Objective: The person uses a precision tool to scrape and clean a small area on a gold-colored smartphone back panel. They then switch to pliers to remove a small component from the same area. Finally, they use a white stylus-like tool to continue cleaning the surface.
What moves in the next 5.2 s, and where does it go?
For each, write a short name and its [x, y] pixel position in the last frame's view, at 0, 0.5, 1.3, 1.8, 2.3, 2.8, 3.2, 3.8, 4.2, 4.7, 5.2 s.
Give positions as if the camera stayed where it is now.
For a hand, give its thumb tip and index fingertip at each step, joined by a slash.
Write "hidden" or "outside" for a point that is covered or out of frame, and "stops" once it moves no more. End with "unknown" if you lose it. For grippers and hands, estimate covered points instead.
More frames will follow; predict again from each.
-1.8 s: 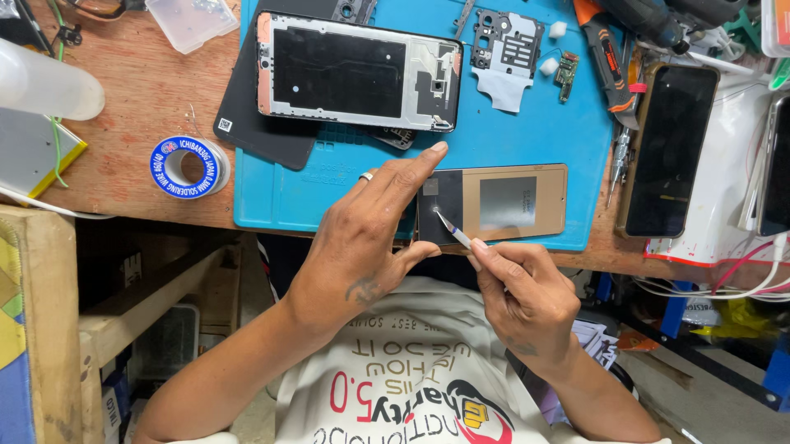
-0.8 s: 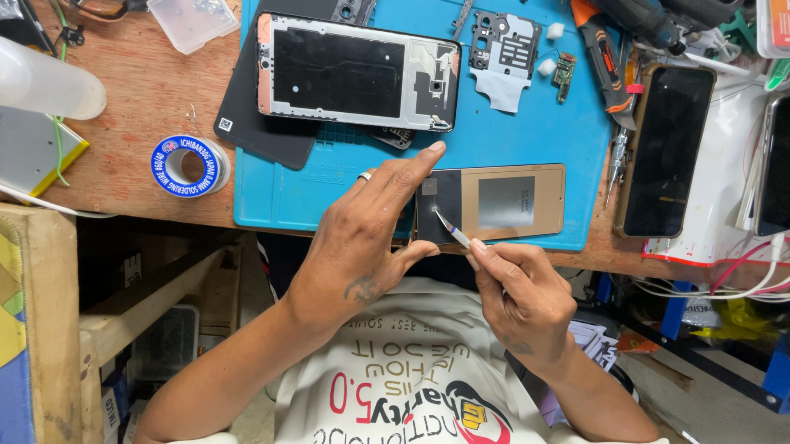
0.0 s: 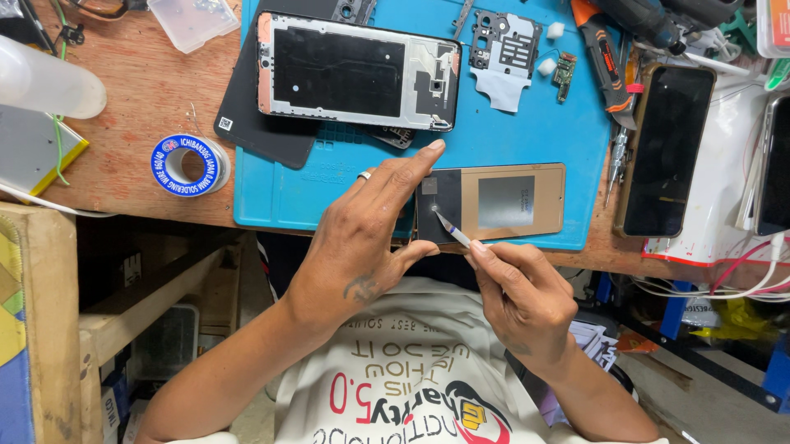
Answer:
silver precision craft knife: [472, 245] [471, 245] [471, 246] [472, 245] [471, 245] [471, 246] [471, 246] [472, 246] [497, 244] [499, 201] [492, 195]
right hand: [474, 259]/[475, 242] [474, 257]/[478, 237] [472, 256]/[477, 240] [475, 254]/[479, 237] [471, 255]/[477, 238] [472, 256]/[479, 240] [471, 257]/[477, 243] [472, 255]/[479, 241] [492, 251]/[504, 230] [517, 215]/[488, 197] [508, 218]/[481, 196]

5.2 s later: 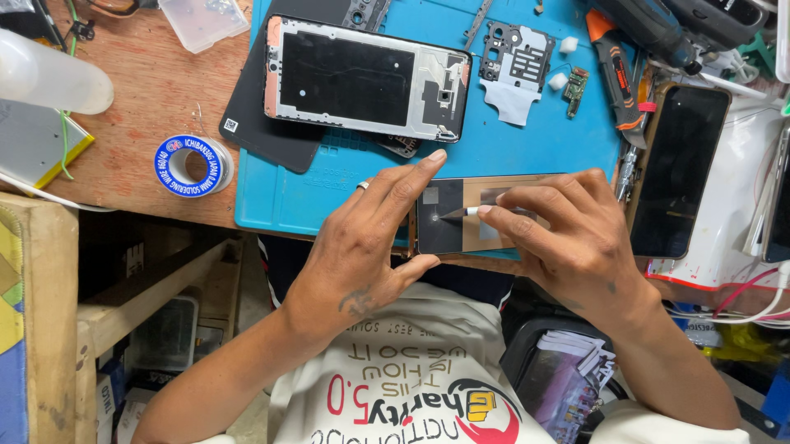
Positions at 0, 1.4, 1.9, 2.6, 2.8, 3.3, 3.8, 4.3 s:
silver precision craft knife: [496, 208] [482, 190] [476, 185] [476, 183] [474, 182] stops
right hand: [511, 233]/[485, 209] [499, 201]/[471, 185] [491, 194]/[462, 183] [496, 203]/[459, 187] [499, 204]/[459, 187] [499, 204]/[457, 187] [497, 197]/[461, 188] [497, 195]/[454, 186]

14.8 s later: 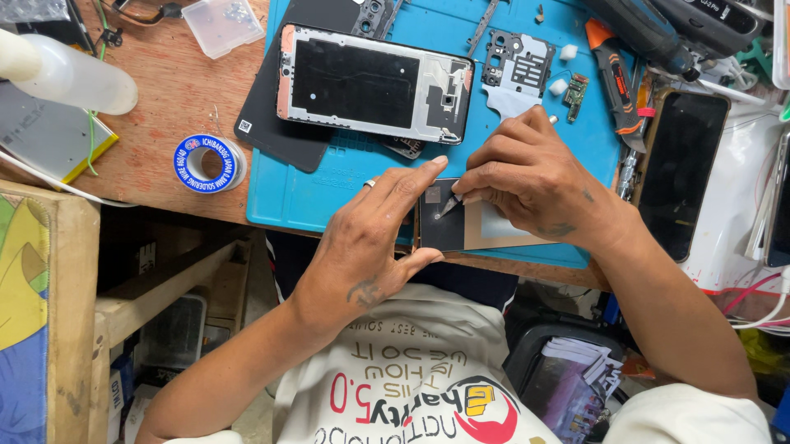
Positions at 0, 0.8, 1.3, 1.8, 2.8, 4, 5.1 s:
silver precision craft knife: [474, 185] [475, 185] [473, 185] [473, 185] [474, 185] [473, 186] [499, 287]
right hand: [481, 197]/[459, 192] [481, 195]/[461, 193] [469, 197]/[462, 192] [472, 194]/[463, 194] [468, 196]/[460, 191] [473, 197]/[461, 193] [500, 289]/[497, 257]

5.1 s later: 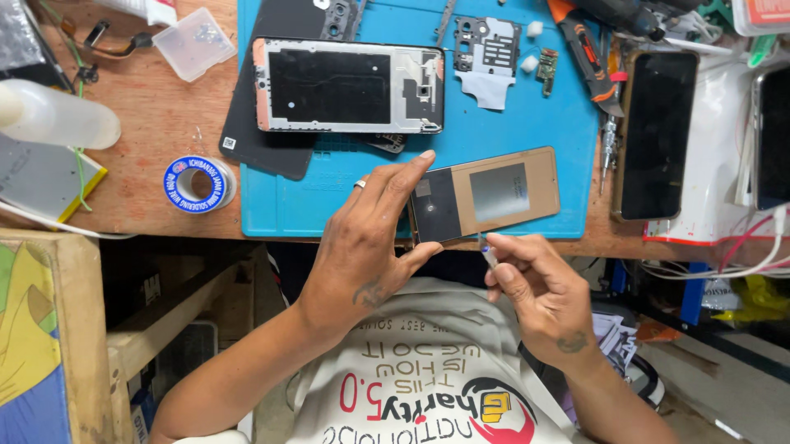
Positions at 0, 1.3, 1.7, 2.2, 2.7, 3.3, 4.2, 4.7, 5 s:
gold and black phone display panel: [484, 195] [486, 189] [485, 189] [484, 188] [484, 188] [486, 189] [495, 200] [498, 198] [499, 207]
silver precision craft knife: [495, 265] [458, 256] [444, 264] [438, 276] [438, 276] [506, 244] [557, 113] stops
left hand: [439, 254]/[429, 151] [430, 252]/[417, 212] [427, 252]/[420, 197] [424, 252]/[420, 192] [422, 251]/[421, 190] [425, 255]/[422, 186] [437, 258]/[432, 181] [439, 250]/[435, 172] [432, 257]/[440, 174]
right hand: [496, 268]/[489, 237] [454, 263]/[454, 228] [434, 274]/[443, 230] [426, 281]/[437, 233] [426, 286]/[438, 234] [492, 258]/[513, 213] [694, 42]/[704, 12] [657, 91]/[669, 65] [603, 136]/[615, 102]

